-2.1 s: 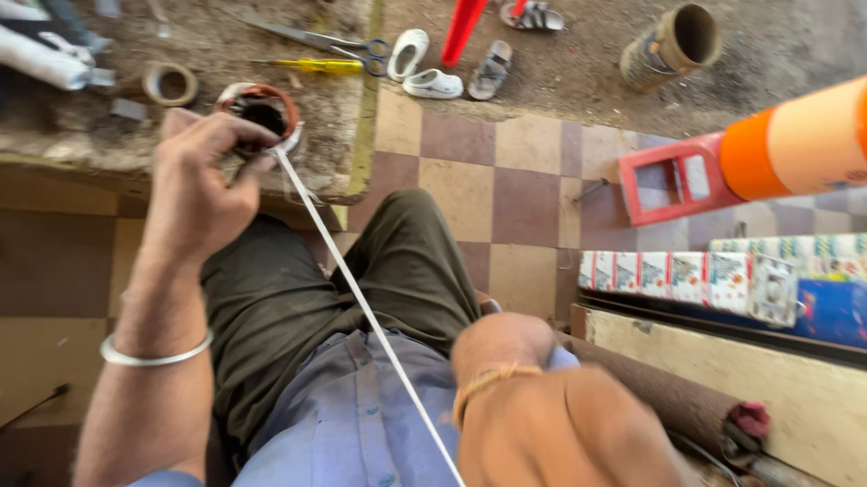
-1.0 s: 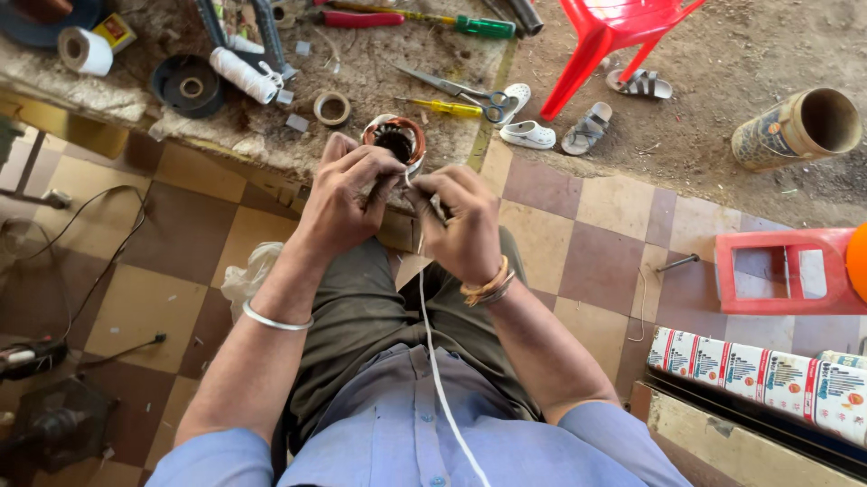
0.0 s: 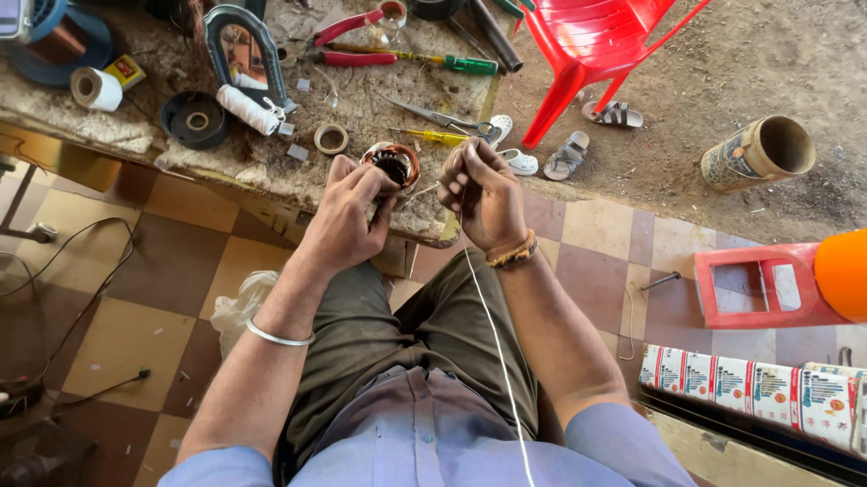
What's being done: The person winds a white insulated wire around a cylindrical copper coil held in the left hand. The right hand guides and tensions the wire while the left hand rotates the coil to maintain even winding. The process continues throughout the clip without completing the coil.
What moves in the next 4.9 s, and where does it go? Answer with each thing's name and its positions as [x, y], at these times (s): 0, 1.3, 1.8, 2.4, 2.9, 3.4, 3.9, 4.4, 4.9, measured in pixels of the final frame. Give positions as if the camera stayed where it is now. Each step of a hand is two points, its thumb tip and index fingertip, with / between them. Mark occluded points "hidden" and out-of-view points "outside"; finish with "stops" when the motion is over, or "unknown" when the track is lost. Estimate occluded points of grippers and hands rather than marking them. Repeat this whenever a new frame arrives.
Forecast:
white insulated wire: [482, 300] [418, 332] [416, 284] [414, 225] [407, 233] [396, 233] [405, 234] [410, 231] [401, 209]
left hand: [390, 201]/[392, 189] [394, 209]/[394, 195] [391, 207]/[394, 195] [391, 199]/[394, 188] [392, 205]/[395, 192] [394, 204]/[394, 179] [395, 203]/[385, 151] [396, 202]/[377, 157] [393, 202]/[375, 156]
right hand: [471, 147]/[465, 165] [439, 353]/[439, 313] unknown

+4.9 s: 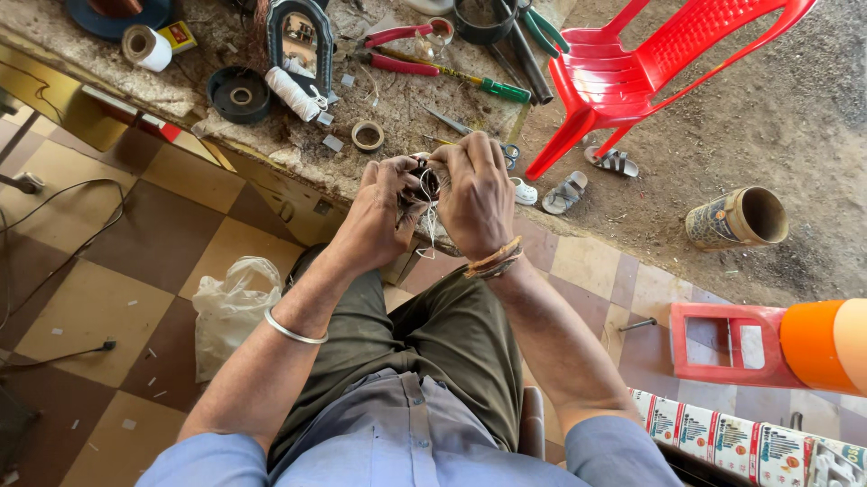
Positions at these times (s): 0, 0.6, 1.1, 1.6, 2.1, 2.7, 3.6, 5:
copper wire coil (motor stator): [420, 181] [426, 179] [428, 186] [424, 186] [426, 185] [425, 184] [427, 187] [435, 191]
white insulated wire: [429, 216] [464, 200] [454, 291] [448, 353] [491, 335] [431, 334] [471, 342] [451, 344]
left hand: [421, 209]/[413, 162] [422, 210]/[423, 173] [419, 215]/[423, 193] [420, 217]/[426, 199] [420, 217]/[426, 201] [424, 218]/[433, 204] [427, 223]/[426, 210] [430, 225]/[434, 207]
right hand: [435, 164]/[441, 159] [591, 205]/[593, 195] unknown

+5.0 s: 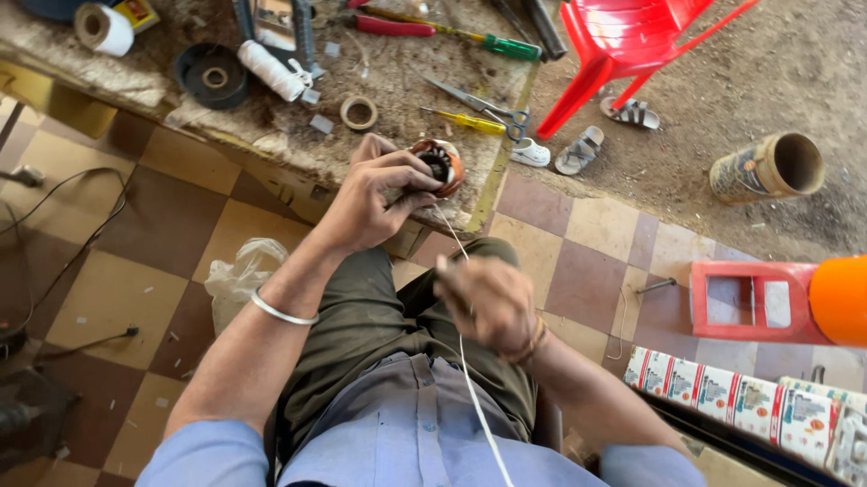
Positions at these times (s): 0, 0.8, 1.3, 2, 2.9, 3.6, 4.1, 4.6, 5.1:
white insulated wire: [461, 331] [439, 329] [424, 325] [430, 325] [469, 290] [428, 236] [435, 240] [445, 217] [443, 236]
left hand: [431, 205]/[435, 185] [435, 200]/[433, 189] [436, 201]/[434, 192] [438, 202]/[438, 193] [431, 205]/[436, 188] [426, 200]/[434, 173] [425, 200]/[436, 166] [425, 196]/[433, 157] [433, 174]/[433, 136]
right hand: [439, 284]/[439, 263] [469, 185]/[446, 183] [476, 181]/[455, 174] [475, 181]/[465, 179] [495, 264]/[502, 256] [439, 230]/[449, 229] [458, 214]/[467, 216] [451, 215]/[462, 217] [461, 201]/[473, 206]

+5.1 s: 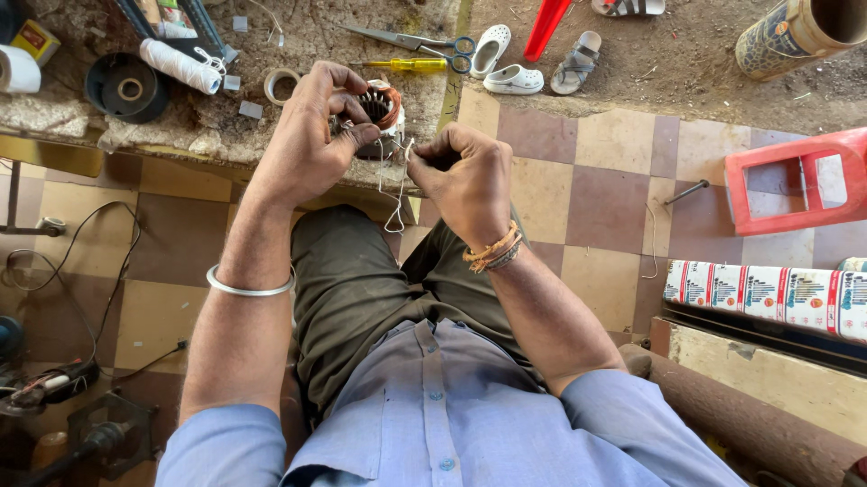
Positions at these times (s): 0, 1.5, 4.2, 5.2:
white insulated wire: [400, 196] [392, 194] [462, 306] [416, 292]
left hand: [374, 132]/[360, 88] [368, 156]/[355, 89] [375, 159]/[366, 123] [381, 164]/[375, 147]
right hand: [410, 154]/[424, 156] [405, 160]/[400, 153] outside [389, 184]/[393, 171]

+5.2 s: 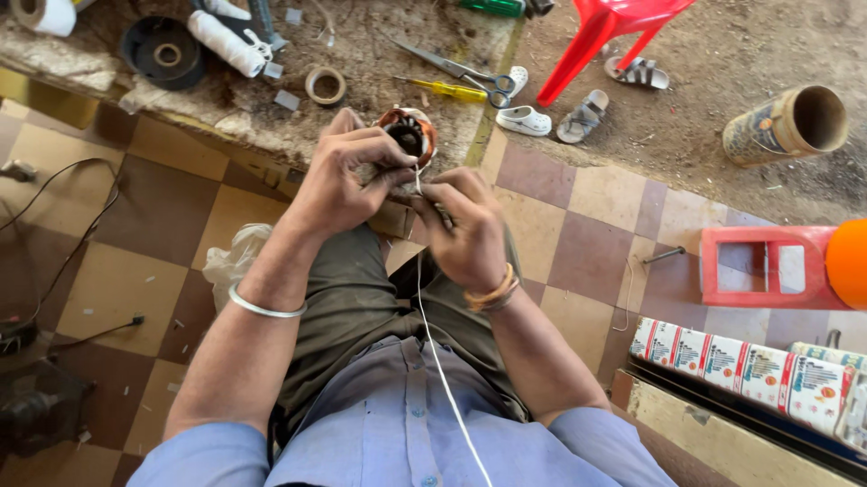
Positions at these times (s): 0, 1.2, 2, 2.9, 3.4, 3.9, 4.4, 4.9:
white insulated wire: [423, 311] [439, 303] [475, 309] [467, 320] [415, 309] [492, 309] [414, 204] [407, 243]
left hand: [408, 180]/[407, 163] [410, 179]/[402, 177] [412, 191]/[409, 163] [413, 182]/[414, 169] [411, 179]/[411, 164] [391, 158]/[390, 155] [396, 163]/[408, 151] [402, 167]/[407, 156]
right hand: [415, 201]/[421, 190] [421, 205]/[423, 186] [437, 173]/[441, 161] [439, 192]/[444, 179] [616, 438]/[569, 379] [551, 454]/[568, 457] [435, 206]/[448, 209] [466, 240]/[456, 236]

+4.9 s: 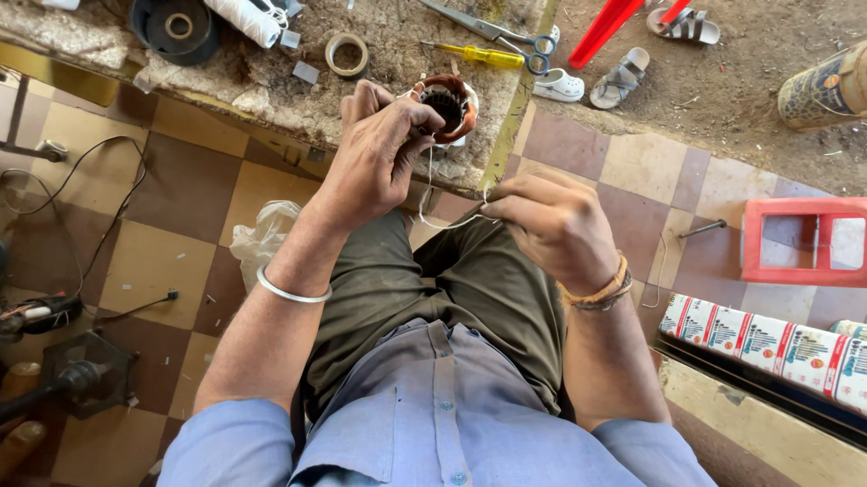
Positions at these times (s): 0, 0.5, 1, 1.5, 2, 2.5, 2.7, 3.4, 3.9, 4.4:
white insulated wire: [436, 223] [429, 187] [438, 189] [424, 192] [445, 171] [434, 173] [432, 175] [498, 319] stops
left hand: [430, 139]/[436, 127] [427, 141]/[436, 125] [433, 165]/[440, 132] [433, 140]/[443, 84] [433, 138]/[425, 82] [432, 137]/[419, 76] [432, 137]/[423, 80] [435, 144]/[441, 130] stops
right hand: [500, 220]/[489, 215] [476, 187]/[467, 180] [467, 173]/[451, 162] [456, 179]/[445, 162] [460, 131]/[472, 128] [449, 93]/[455, 85] [455, 76]/[465, 75] outside [485, 301]/[481, 315] [451, 196]/[470, 175]

